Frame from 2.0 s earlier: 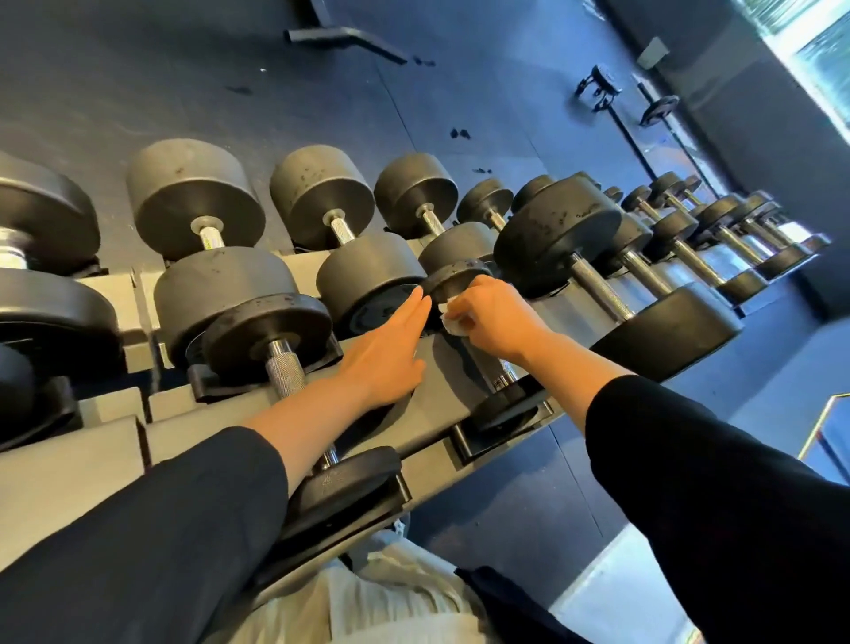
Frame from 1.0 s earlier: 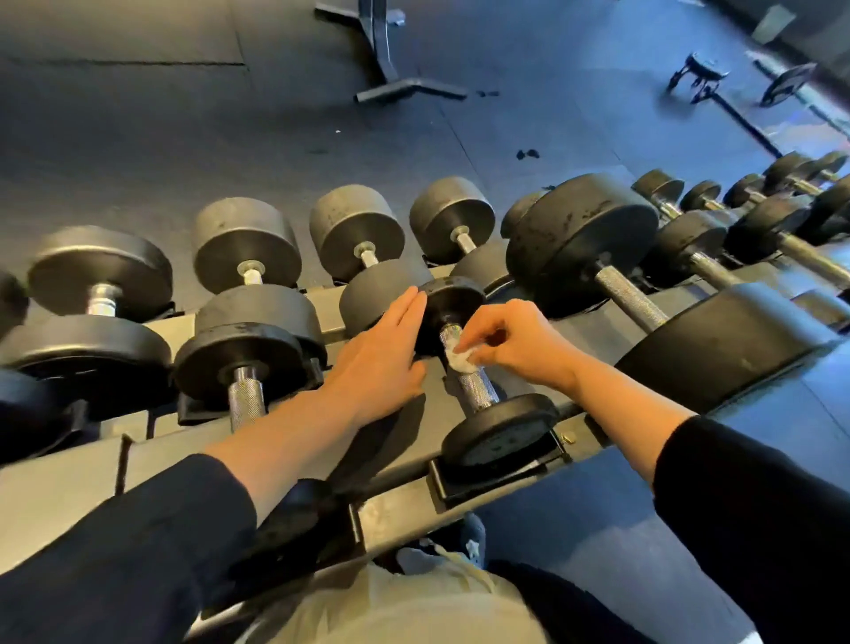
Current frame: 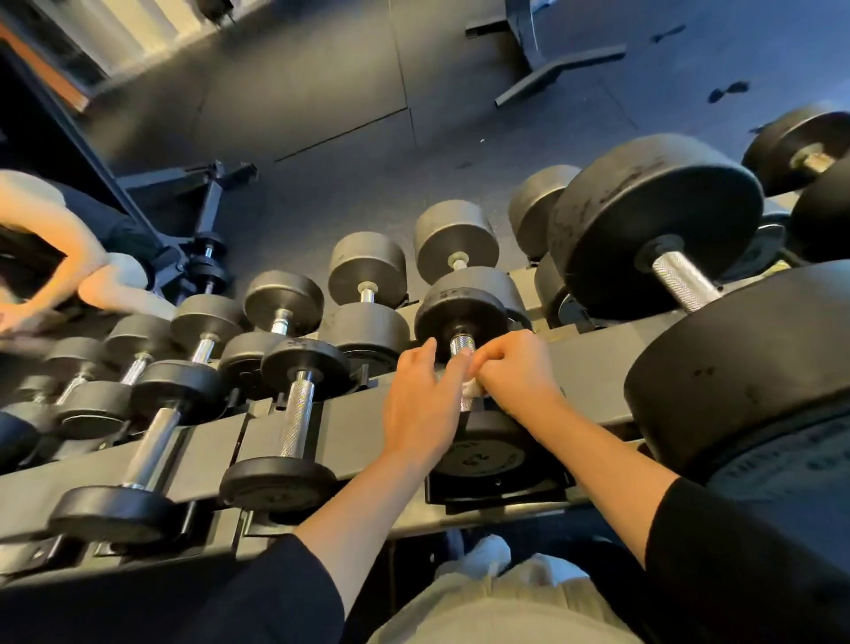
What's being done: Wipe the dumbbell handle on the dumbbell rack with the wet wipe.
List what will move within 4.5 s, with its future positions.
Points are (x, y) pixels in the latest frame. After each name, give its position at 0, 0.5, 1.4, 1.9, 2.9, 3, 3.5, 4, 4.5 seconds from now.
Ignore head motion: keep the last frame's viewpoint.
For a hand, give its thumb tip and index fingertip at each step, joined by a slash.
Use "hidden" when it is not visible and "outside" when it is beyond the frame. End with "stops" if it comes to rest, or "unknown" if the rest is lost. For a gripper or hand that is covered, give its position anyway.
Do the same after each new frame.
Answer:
white wet wipe: (471, 386) (462, 349) (469, 359) (560, 241) (642, 281) (652, 292) (678, 270) (679, 278) (697, 260)
left hand: (467, 347)/(434, 327) (448, 381)/(421, 339) (458, 356)/(426, 312) (559, 269)/(522, 216) (602, 315)/(593, 239) (602, 320)/(595, 242) (612, 306)/(608, 230) (686, 280)/(663, 222) (712, 239)/(682, 207)
right hand: (477, 365)/(462, 372) (467, 345)/(462, 329) (475, 352)/(466, 337) (582, 229)/(565, 208) (652, 285)/(634, 281) (659, 299)/(643, 293) (687, 260)/(672, 257) (680, 280)/(668, 274) (706, 245)/(688, 240)

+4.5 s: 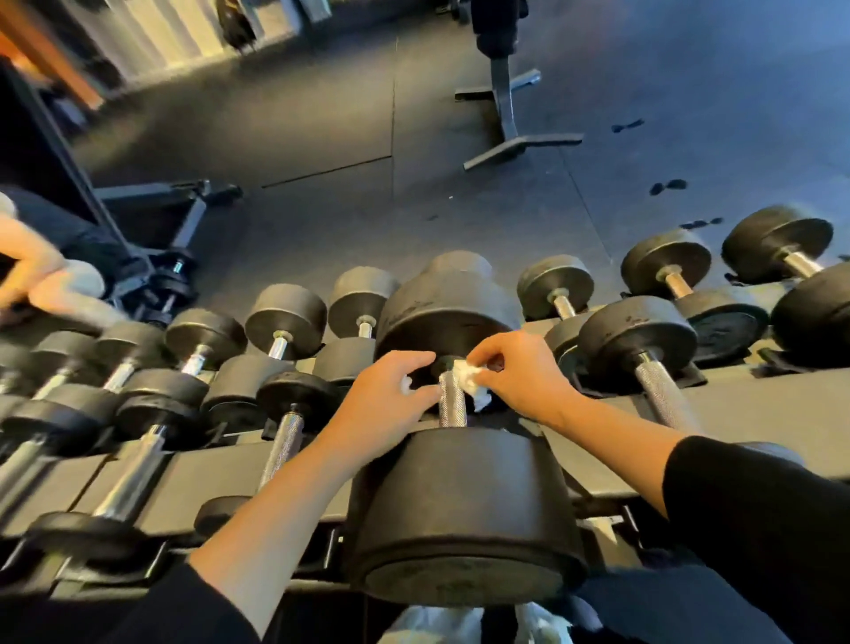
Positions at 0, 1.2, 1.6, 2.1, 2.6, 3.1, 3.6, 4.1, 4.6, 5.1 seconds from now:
white wet wipe: (470, 381) (483, 440) (466, 422) (496, 375) (695, 335) (683, 374) (670, 413) (667, 376) (691, 373) (706, 415)
small crumpled white wipe wrapper: (406, 384) hidden hidden (433, 378) hidden hidden hidden hidden hidden (676, 418)
left hand: (439, 378)/(438, 343) (439, 386)/(447, 351) (438, 387)/(437, 347) (473, 376)/(466, 328) (606, 385)/(629, 317) (591, 410)/(614, 323) (601, 401)/(617, 324) (604, 397)/(648, 318) (713, 400)/(662, 343) (732, 407)/(661, 354)
right hand: (477, 370)/(467, 363) (485, 439)/(480, 436) (471, 423)/(459, 407) (504, 378)/(496, 362) (708, 346)/(696, 329) (634, 374)/(609, 366) (674, 421)/(659, 419) (664, 389)/(660, 381) (700, 374)/(687, 362) (706, 412)/(697, 405)

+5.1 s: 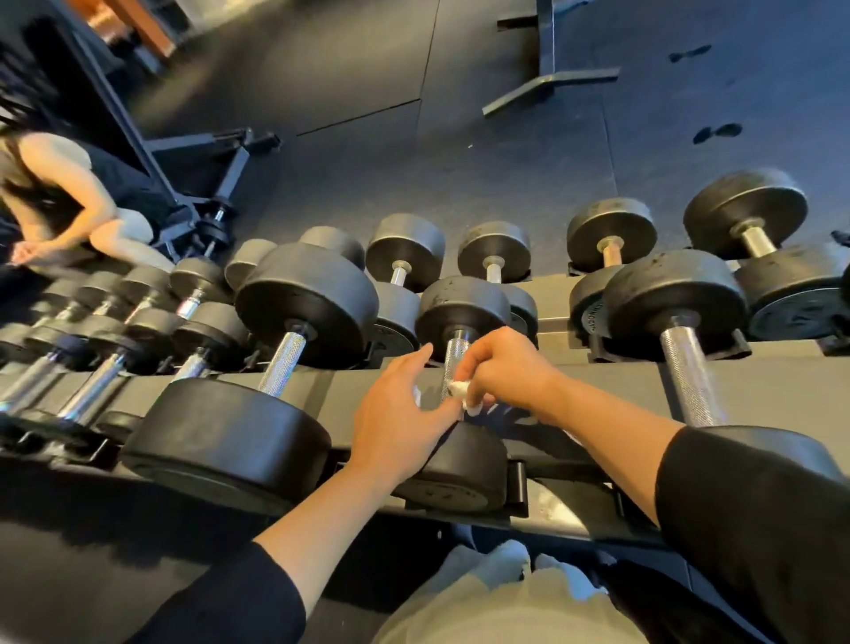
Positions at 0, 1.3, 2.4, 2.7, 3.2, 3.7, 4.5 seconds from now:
white wet wipe: (462, 394) (447, 394) (652, 322) (659, 336) (677, 401) (675, 340) (726, 333)
small crumpled white wipe wrapper: (416, 394) (396, 398) hidden hidden hidden hidden hidden
left hand: (465, 391)/(431, 336) (439, 392)/(411, 333) (633, 365)/(621, 286) (623, 375)/(627, 288) (629, 380)/(622, 284) (628, 384)/(621, 288) (650, 373)/(652, 282)
right hand: (466, 393)/(453, 385) (446, 411)/(440, 387) (659, 309)/(646, 300) (666, 342)/(644, 312) (685, 409)/(655, 406) (688, 345)/(661, 328) (722, 325)/(709, 315)

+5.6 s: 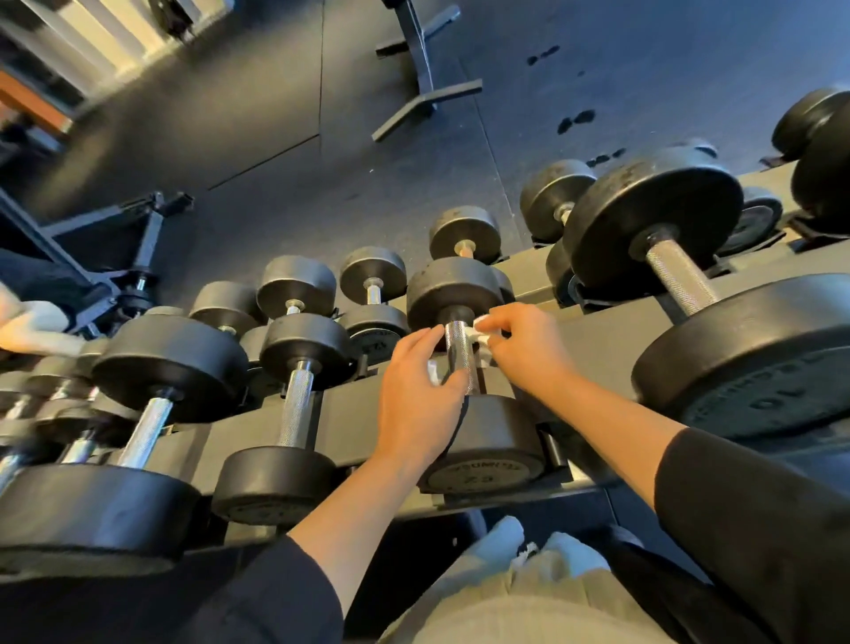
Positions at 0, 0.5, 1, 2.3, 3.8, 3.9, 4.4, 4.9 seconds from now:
white wet wipe: (479, 337) (474, 387) (489, 342) (626, 265) (707, 239) (697, 232) (740, 279) (716, 271)
small crumpled white wipe wrapper: (433, 372) (410, 378) (415, 373) (578, 297) (618, 284) (619, 279) (687, 258) (688, 262)
left hand: (464, 360)/(443, 318) (440, 376)/(429, 326) (449, 362)/(421, 312) (592, 294)/(565, 216) (648, 282)/(604, 226) (649, 275)/(599, 209) (734, 235)/(697, 183) (721, 252)/(718, 203)
right hand: (489, 334)/(480, 315) (471, 384)/(463, 377) (496, 335)/(488, 312) (639, 262)/(617, 260) (713, 240)/(698, 234) (697, 225)/(682, 219) (729, 279)/(728, 269) (706, 268)/(707, 259)

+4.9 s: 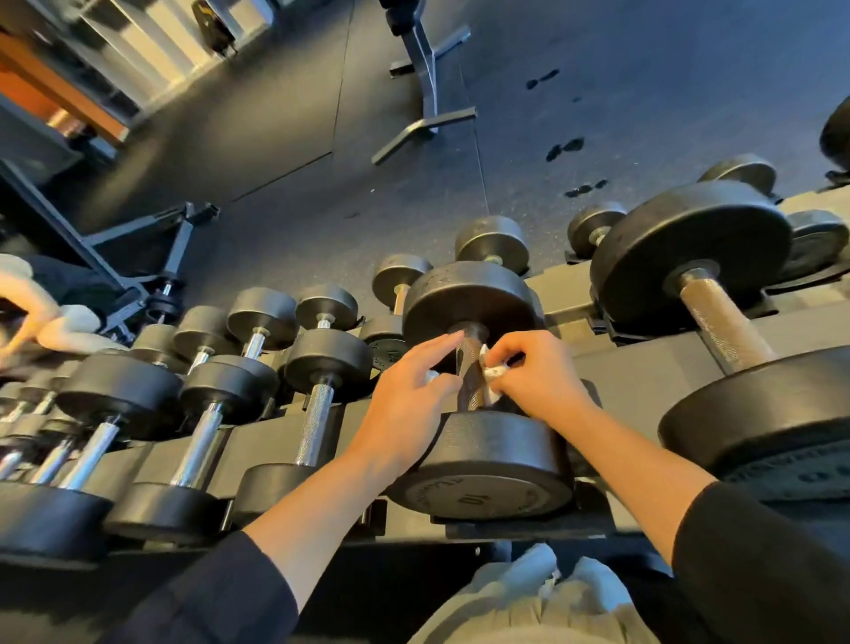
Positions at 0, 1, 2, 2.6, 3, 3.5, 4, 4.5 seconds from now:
white wet wipe: (493, 373) (498, 387) (503, 333) (697, 260) (690, 277) (732, 346) (652, 300) (709, 375)
small crumpled white wipe wrapper: (432, 376) (423, 378) (448, 343) (576, 286) (593, 309) (607, 330) stops
left hand: (457, 370)/(469, 325) (454, 373)/(456, 323) (475, 340)/(467, 291) (599, 293)/(605, 249) (616, 317)/(615, 239) (624, 331)/(601, 238) (625, 329)/(600, 235) (622, 335)/(602, 244)
right hand: (491, 367)/(481, 364) (503, 374)/(492, 370) (509, 341)/(499, 308) (715, 263)/(678, 237) (704, 272)/(679, 251) (731, 345)/(722, 333) (661, 303)/(649, 287) (744, 377)/(723, 379)

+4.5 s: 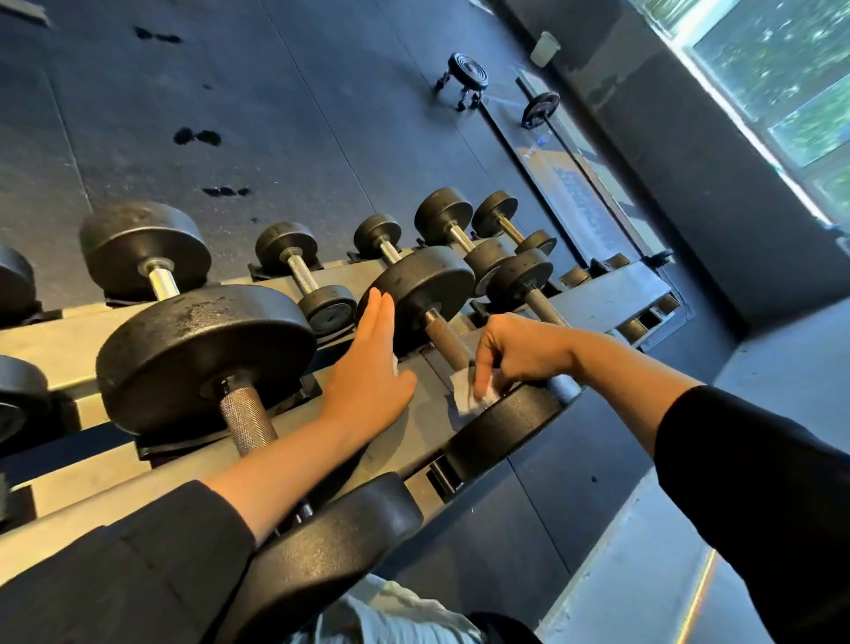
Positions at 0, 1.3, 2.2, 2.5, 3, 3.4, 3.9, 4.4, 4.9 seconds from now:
white wet wipe: (469, 392) (486, 364) (489, 357) (460, 341) (490, 374) (487, 363) (525, 294) (554, 271) (529, 298)
small crumpled white wipe wrapper: (394, 364) (436, 344) (490, 348) (491, 351) (487, 351) (488, 348) (529, 320) (514, 298) (510, 301)
left hand: (407, 367)/(388, 284) (455, 345)/(427, 265) (503, 329)/(482, 291) (503, 339)/(483, 308) (494, 343)/(483, 311) (496, 338)/(479, 298) (544, 324)/(535, 257) (538, 302)/(519, 254) (527, 301)/(511, 253)
right hand: (489, 390)/(478, 393) (492, 371)/(491, 369) (486, 359)/(493, 356) (463, 338)/(460, 346) (487, 376)/(490, 371) (485, 370)/(489, 359) (520, 294)/(526, 281) (555, 270)/(548, 258) (532, 299)/(513, 294)

